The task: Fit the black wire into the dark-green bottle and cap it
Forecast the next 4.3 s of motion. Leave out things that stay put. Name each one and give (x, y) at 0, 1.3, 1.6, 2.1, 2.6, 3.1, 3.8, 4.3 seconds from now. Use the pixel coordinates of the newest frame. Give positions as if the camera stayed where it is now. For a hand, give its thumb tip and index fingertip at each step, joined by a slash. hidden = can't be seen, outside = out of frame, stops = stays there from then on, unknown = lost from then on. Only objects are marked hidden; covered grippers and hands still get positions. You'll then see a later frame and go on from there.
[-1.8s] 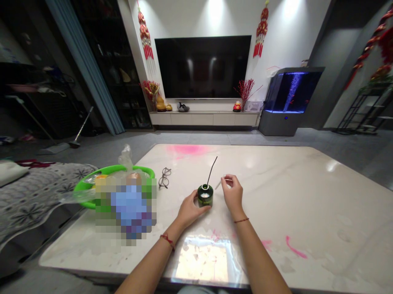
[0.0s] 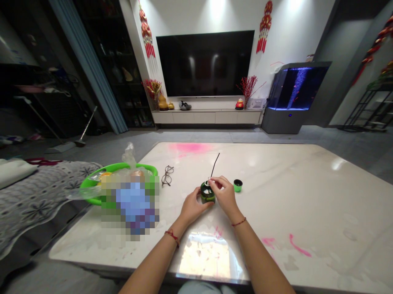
dark-green glass bottle: (207, 193) (206, 194) (206, 193) (208, 193) (208, 193) (210, 191) (215, 186) (216, 183)
right hand: (210, 181)/(208, 181) (208, 183)/(205, 182) (209, 182)/(205, 182) (219, 178)/(215, 178) (206, 197)/(210, 182) (208, 197)/(211, 182) (213, 197)/(216, 183) (212, 192)/(215, 182)

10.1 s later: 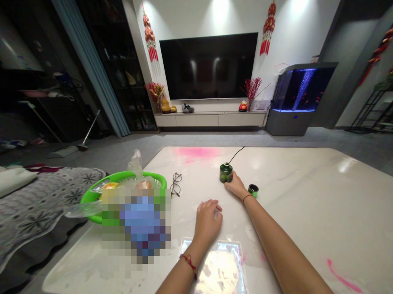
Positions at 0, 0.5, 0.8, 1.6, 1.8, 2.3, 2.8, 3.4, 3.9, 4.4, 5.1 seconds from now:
right hand: (226, 183)/(227, 172) (225, 184)/(228, 173) (224, 184)/(227, 173) (225, 184)/(226, 174) (225, 184)/(227, 174) (222, 184)/(228, 176) (223, 183)/(228, 172) (224, 173)/(231, 166) (226, 168)/(232, 163) (230, 160)/(231, 158) (227, 172)/(232, 165)

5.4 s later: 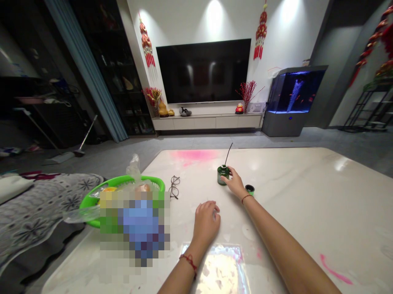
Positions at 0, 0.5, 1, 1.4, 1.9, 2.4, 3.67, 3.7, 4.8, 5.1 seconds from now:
dark-green glass bottle: (223, 176) (224, 175) (224, 175) (224, 175) (224, 175) (224, 175) (218, 185) stops
black wire: (228, 154) (228, 154) (228, 154) (228, 154) (228, 154) (228, 154) (228, 154) (228, 154) (218, 162) (213, 165)
left hand: (215, 216)/(220, 213) (214, 215)/(219, 212) (217, 211)/(220, 209) (213, 202)/(212, 207) (210, 193)/(211, 185) (211, 198)/(212, 199) (209, 196)/(207, 202) stops
right hand: (222, 176)/(226, 166) (225, 182)/(228, 174) (234, 191)/(237, 196) (240, 183)/(241, 194) (238, 186)/(232, 180) (236, 183)/(237, 179) (217, 178)/(217, 177) (217, 178)/(217, 177) (219, 175)/(218, 175) (219, 174)/(218, 176)

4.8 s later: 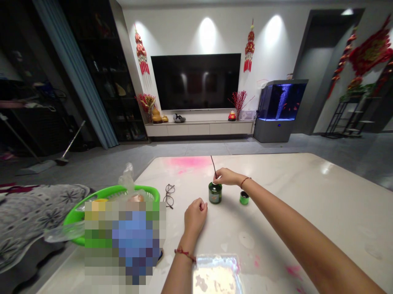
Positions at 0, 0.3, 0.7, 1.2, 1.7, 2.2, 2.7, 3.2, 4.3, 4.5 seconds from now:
black wire: (214, 169) (209, 172) (210, 173) (210, 174) (211, 175) (213, 173) (223, 158) (246, 178) (241, 220) (241, 220)
shiny green bottle cap: (244, 198) (244, 198) (244, 198) (244, 198) (244, 198) (244, 198) (244, 198) (244, 198) (214, 175) (216, 178)
thin white stick: hidden hidden hidden hidden hidden hidden (218, 175) (235, 184) hidden hidden
right hand: (215, 182)/(214, 183) (216, 182)/(214, 184) (217, 184)/(215, 182) (217, 184)/(215, 183) (215, 182)/(212, 183) (216, 182)/(214, 179) (221, 168)/(220, 169) (242, 179)/(239, 182) (213, 180)/(217, 168) (213, 185)/(215, 173)

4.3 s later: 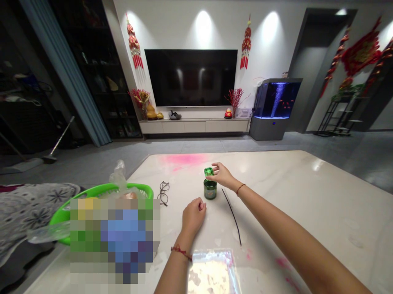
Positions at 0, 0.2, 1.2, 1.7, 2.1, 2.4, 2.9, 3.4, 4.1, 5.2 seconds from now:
dark-green glass bottle: (210, 189) (210, 189) (210, 189) (210, 188) (210, 188) (210, 189) (210, 189) (212, 204) (214, 210) (216, 209)
black wire: (233, 215) (233, 215) (233, 215) (233, 215) (233, 215) (233, 215) (233, 215) (235, 215) (226, 229) (230, 220)
left hand: (204, 205)/(201, 212) (204, 205)/(203, 208) (215, 196)/(209, 184) (215, 195)/(209, 184) (215, 195)/(209, 184) (215, 195)/(209, 184) (215, 196)/(209, 186) (219, 212)/(208, 200) (217, 223)/(213, 206) (203, 214)/(199, 229)
right hand: (207, 177)/(211, 165) (208, 182)/(210, 170) (229, 172)/(221, 173) (231, 170)/(220, 172) (232, 172)/(225, 172) (222, 177)/(220, 173) (234, 183)/(232, 184) (231, 204)/(225, 200) (227, 217)/(221, 210) (230, 210)/(234, 223)

